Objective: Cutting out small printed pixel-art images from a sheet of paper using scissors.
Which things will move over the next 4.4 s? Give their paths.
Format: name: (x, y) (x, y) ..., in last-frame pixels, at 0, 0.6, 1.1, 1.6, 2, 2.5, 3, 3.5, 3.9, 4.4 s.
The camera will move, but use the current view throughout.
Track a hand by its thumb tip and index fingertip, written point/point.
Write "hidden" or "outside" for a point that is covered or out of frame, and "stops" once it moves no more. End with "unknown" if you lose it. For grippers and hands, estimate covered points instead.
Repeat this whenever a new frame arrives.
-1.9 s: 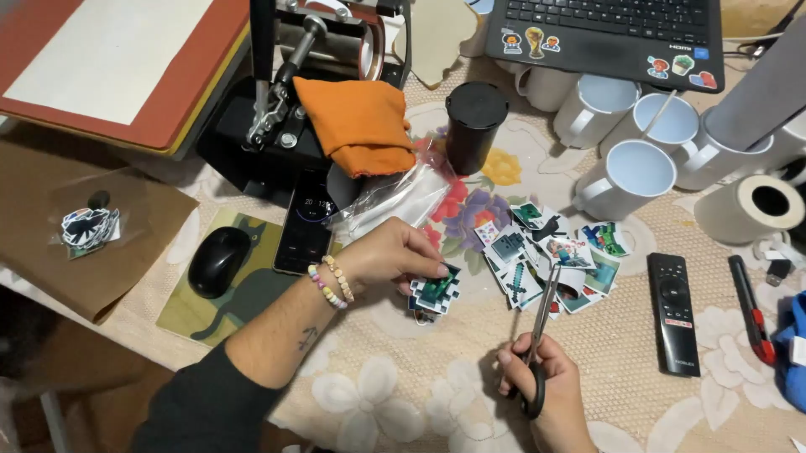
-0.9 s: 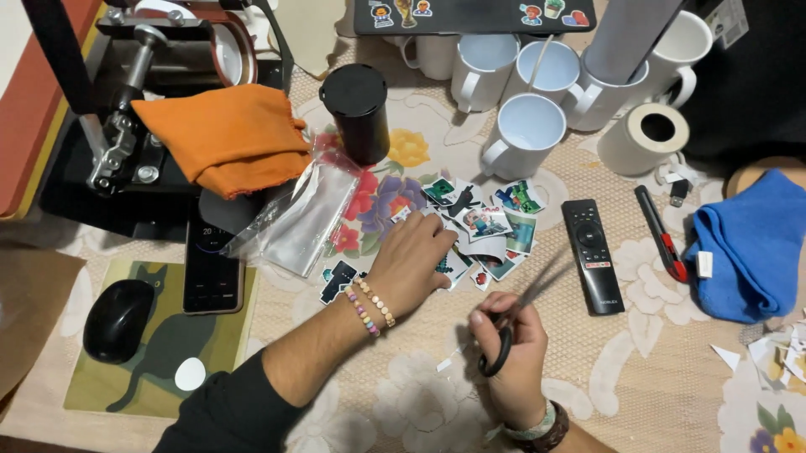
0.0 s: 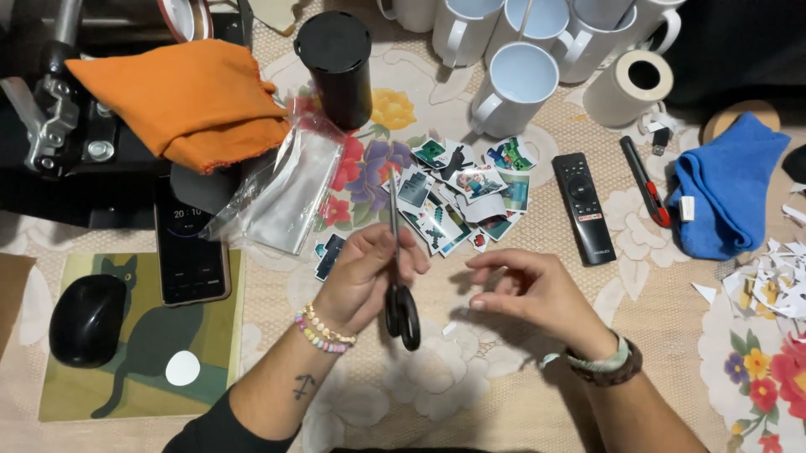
black-handled scissors: (398, 274) (391, 264) (394, 262) (431, 299) (560, 275) (607, 258) (618, 241) (591, 236) (572, 243) (564, 263)
pixel hearts sticker strip: (480, 239) (480, 239) (480, 239) (480, 239) (480, 239) (476, 240) (483, 238) (487, 238) (487, 251) (509, 275)
small white paper scrap: (450, 330) (490, 331) (766, 293) hidden hidden hidden hidden hidden hidden hidden
left hand: (393, 231)/(414, 242) (392, 225)/(403, 238) (395, 232)/(404, 241) (444, 281)/(445, 276) (453, 236)/(446, 237) (481, 254)/(474, 236) (457, 244)/(472, 240) (468, 246)/(489, 241) (483, 271)/(473, 248) (493, 298)/(474, 277)
right hand: (471, 310)/(469, 266) (479, 321)/(485, 314) (682, 269)/(704, 247) (417, 348)/(418, 273) (529, 293)/(546, 261) (570, 260)/(596, 243) (587, 240)/(613, 223) (560, 233)/(592, 220) (525, 252)/(552, 240) (521, 273)/(543, 263)

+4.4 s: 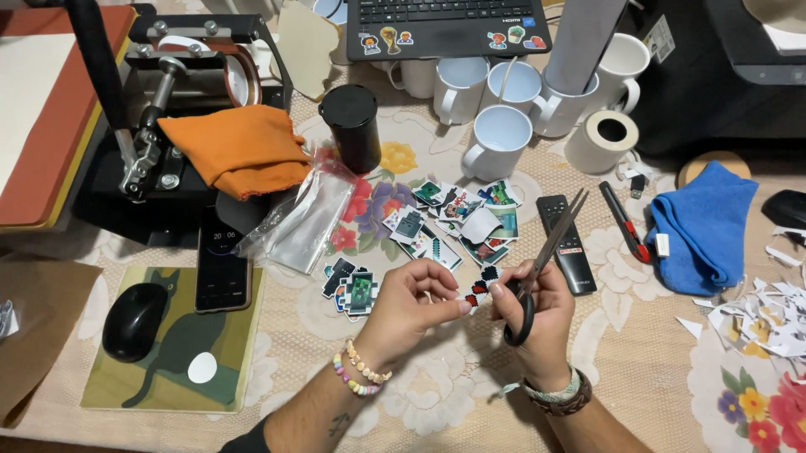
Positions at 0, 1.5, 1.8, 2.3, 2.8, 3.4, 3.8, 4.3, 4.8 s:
black-handled scissors: (531, 277) (530, 307) (506, 301) (505, 293) (507, 296) (515, 294) (513, 291) (522, 302) (592, 294)
pixel hearts sticker strip: (484, 287) (496, 253) (497, 257) (502, 262) (502, 262) (508, 271) (507, 271) (505, 270) (523, 269)
left hand: (471, 308)/(455, 289) (496, 250)/(489, 251) (498, 254)/(485, 262) (500, 261)/(492, 265) (500, 260)/(493, 264) (508, 269)/(499, 271) (507, 269)/(496, 271) (506, 269)/(496, 271) (512, 275)/(510, 272)
right hand: (495, 286)/(514, 278) (487, 324)/(503, 319) (462, 311)/(476, 316) (464, 299)/(483, 324) (470, 299)/(484, 325) (479, 298)/(478, 307) (481, 293)/(479, 306) (488, 304)/(504, 271) (528, 298)/(553, 311)

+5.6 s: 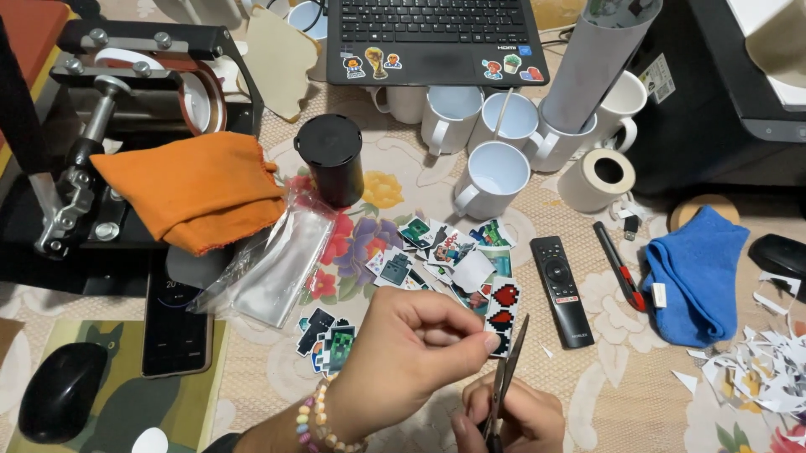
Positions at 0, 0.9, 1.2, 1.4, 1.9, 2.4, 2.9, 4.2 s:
black-handled scissors: (496, 403) (494, 398) (492, 403) (503, 400) (594, 402) (766, 401) (600, 331) (495, 379)
pixel hearts sticker strip: (501, 318) (500, 319) (500, 321) (501, 323) (502, 327) (502, 317) (515, 343) (512, 334)
left hand: (496, 340)/(490, 346) (491, 340)/(486, 346) (493, 341)/(485, 347) (493, 343)/(480, 352) (497, 349)/(485, 347) (492, 325)/(492, 327) (503, 354)/(498, 360) (492, 349)/(482, 362)
right hand: (452, 404)/(476, 425) (455, 401)/(475, 432) (455, 398)/(472, 431) (455, 422)/(476, 426) (576, 415)/(555, 397) outside/(743, 370) (525, 338)/(560, 340) (446, 402)/(471, 411)

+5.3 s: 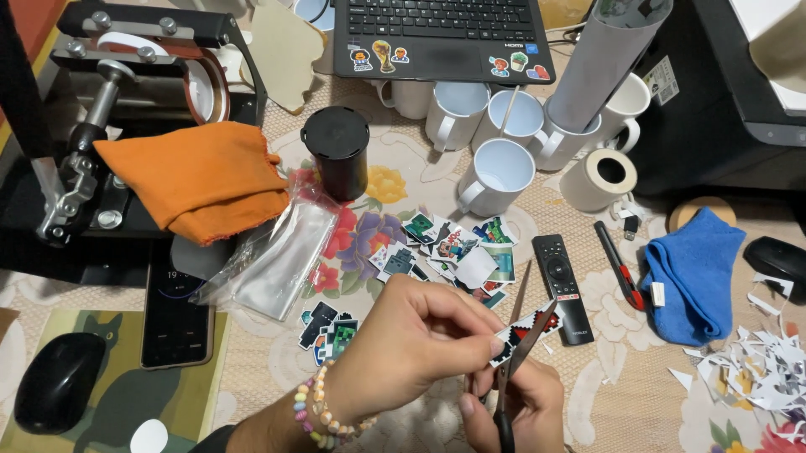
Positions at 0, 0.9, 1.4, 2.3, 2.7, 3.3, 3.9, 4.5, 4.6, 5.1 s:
black-handled scissors: (504, 374) (500, 373) (502, 376) (516, 360) (522, 361) (501, 350) (500, 352) stops
pixel hearts sticker strip: (525, 333) (507, 330) (508, 331) (514, 327) (511, 325) (506, 320) (505, 323) stops
left hand: (501, 347)/(494, 360) (498, 334)/(487, 343) (498, 339)/(486, 348) (514, 336)/(496, 361) (510, 333)/(493, 342) (496, 320)/(481, 291) (491, 331)/(467, 301) (490, 335)/(467, 304) (488, 337)/(465, 305) (490, 338)/(473, 310)
right hand: (459, 391)/(485, 403) (459, 394)/(477, 398) (462, 394)/(479, 400) (473, 380)/(491, 394) (480, 379)/(492, 377) (460, 381)/(478, 383) stops

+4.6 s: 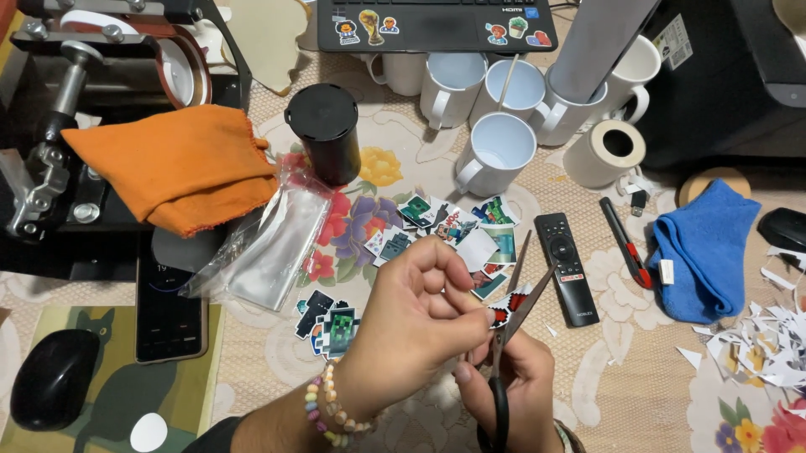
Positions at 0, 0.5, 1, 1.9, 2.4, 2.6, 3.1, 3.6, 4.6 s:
black-handled scissors: (497, 342) (498, 344) (493, 346) (499, 345) (501, 341) (502, 341) (504, 336) (588, 341) (599, 323)
pixel hearts sticker strip: (504, 313) (505, 318) (485, 325) (494, 328) (499, 330) (501, 333) (512, 332) (504, 306) (506, 300)
left hand: (486, 326)/(460, 294) (487, 327)/(469, 298) (493, 304)/(486, 313) (490, 310)/(488, 319) (488, 320)/(480, 335) (489, 326)/(482, 345) (493, 321)/(486, 335) (488, 295)/(484, 304) (507, 315)/(491, 325)
right hand: (456, 366)/(483, 371) (455, 365)/(481, 371) (452, 372)/(473, 375) (458, 366)/(466, 369) (458, 363)/(473, 376) (460, 363)/(473, 377) (461, 359)/(477, 370) (534, 357)/(552, 347) (534, 332)/(560, 330)

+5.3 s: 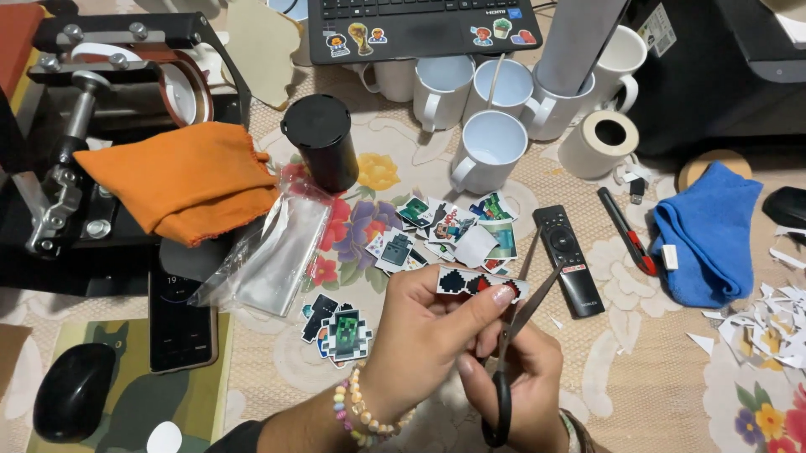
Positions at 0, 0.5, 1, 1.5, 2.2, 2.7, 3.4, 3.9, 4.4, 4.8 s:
black-handled scissors: (506, 337) (509, 332) (506, 332) (508, 333) (494, 342) (483, 345) (547, 326) (543, 312) (499, 340) (496, 340)
pixel hearts sticker strip: (481, 286) (487, 292) (485, 291) (484, 293) (462, 293) (448, 290) (460, 302) (509, 302) (516, 279) (521, 287)
left hand: (509, 294)/(480, 333) (512, 295)/(508, 313) (509, 297)/(511, 296) (509, 297)/(522, 285) (485, 309)/(476, 316) (470, 310)/(472, 308) (470, 324)/(466, 327) (502, 318)/(490, 320) (487, 293)/(483, 302) (496, 305)/(486, 317)
right hand: (462, 356)/(488, 362) (465, 352)/(492, 359) (464, 351)/(491, 358) (466, 347)/(497, 359) (455, 365)/(484, 371) (450, 372)/(472, 377) (491, 342)/(513, 348) (493, 329)/(515, 336) (453, 357)/(473, 364) (453, 356)/(481, 365)

